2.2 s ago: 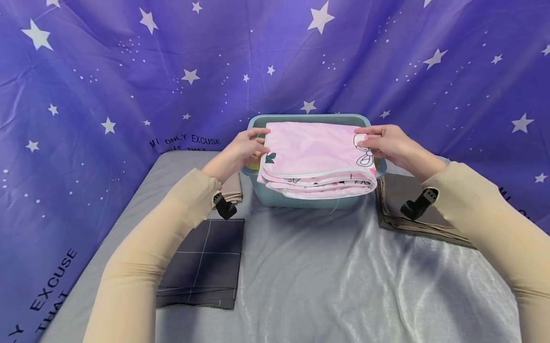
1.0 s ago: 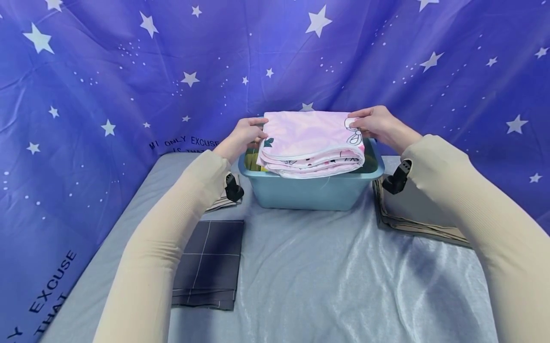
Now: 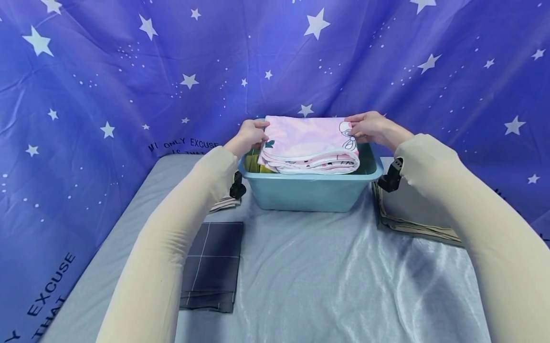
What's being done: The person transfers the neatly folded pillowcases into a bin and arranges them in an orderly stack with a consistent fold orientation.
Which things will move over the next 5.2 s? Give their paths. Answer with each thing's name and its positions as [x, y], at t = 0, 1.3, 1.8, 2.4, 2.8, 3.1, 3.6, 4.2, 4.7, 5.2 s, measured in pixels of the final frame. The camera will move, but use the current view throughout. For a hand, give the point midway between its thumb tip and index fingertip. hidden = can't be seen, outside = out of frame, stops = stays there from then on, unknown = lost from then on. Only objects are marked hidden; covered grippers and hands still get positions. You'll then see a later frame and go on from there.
pink patterned folded pillowcase: [309, 144] [307, 147] [298, 162] stops
left hand: [271, 130] [273, 133] [275, 131] [284, 140] [292, 147] [297, 153] [309, 166] [327, 178] [336, 189] [350, 201]
right hand: [352, 126] [350, 130] [348, 128] [351, 138] [356, 145] [363, 148] [382, 158] [404, 167] [417, 175] [433, 183]

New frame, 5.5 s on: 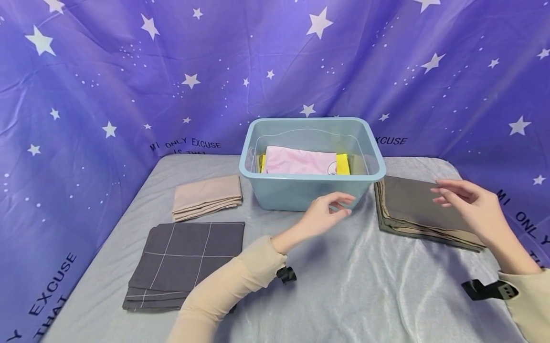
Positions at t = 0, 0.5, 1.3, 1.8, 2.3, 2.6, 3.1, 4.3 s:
left hand: [358, 206] [365, 212] [382, 216] [390, 218] [391, 214] [391, 212] [390, 209] [390, 204]
right hand: [444, 187] [453, 192] [469, 200] [472, 204] [477, 204] [477, 204] unknown

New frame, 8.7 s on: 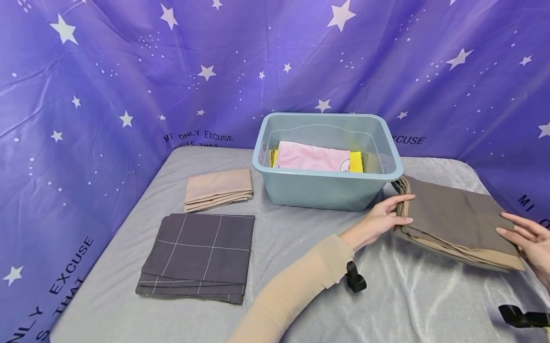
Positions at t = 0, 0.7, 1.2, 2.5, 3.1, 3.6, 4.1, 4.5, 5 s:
brown folded pillowcase with tan edges: [456, 220] [466, 218] [468, 208] [437, 190] [419, 180] [399, 173] [381, 168] [365, 164] [353, 158]
left hand: [421, 208] [442, 208] [442, 201] [400, 186] [378, 178] [358, 173] [337, 168] [320, 163] [307, 157]
right hand: [509, 223] [516, 225] [517, 216] [497, 197] [477, 179] [457, 173] [438, 165] [421, 158] [409, 152]

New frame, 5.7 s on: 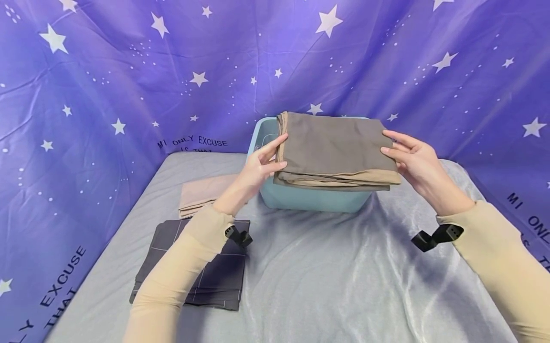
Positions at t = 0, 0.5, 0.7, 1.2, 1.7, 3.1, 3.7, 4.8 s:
brown folded pillowcase with tan edges: [335, 152] [334, 144] [331, 141] [327, 140] [325, 141] [323, 146] [318, 161] [318, 161]
left hand: [291, 148] [289, 139] [288, 136] [287, 133] [286, 135] [285, 141] [272, 136] [262, 157]
right hand: [386, 139] [381, 130] [379, 127] [374, 124] [370, 126] [364, 133] [358, 140] [350, 158]

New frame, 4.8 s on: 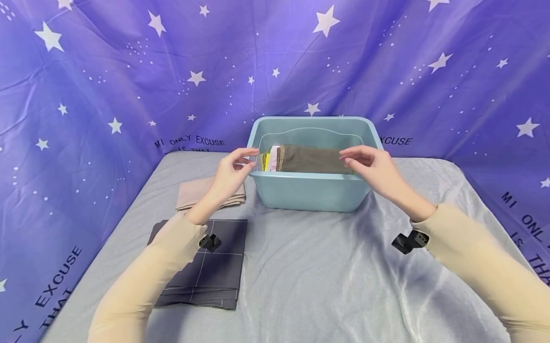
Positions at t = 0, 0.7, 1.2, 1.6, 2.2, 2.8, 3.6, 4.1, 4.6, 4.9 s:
left hand: [259, 157] [242, 175] [225, 188] [216, 200] [199, 211] [184, 219] [167, 230] [163, 234] [160, 236] [159, 239]
right hand: [347, 158] [332, 176] [320, 189] [306, 201] [284, 215] [269, 225] [256, 234] [252, 235] stops

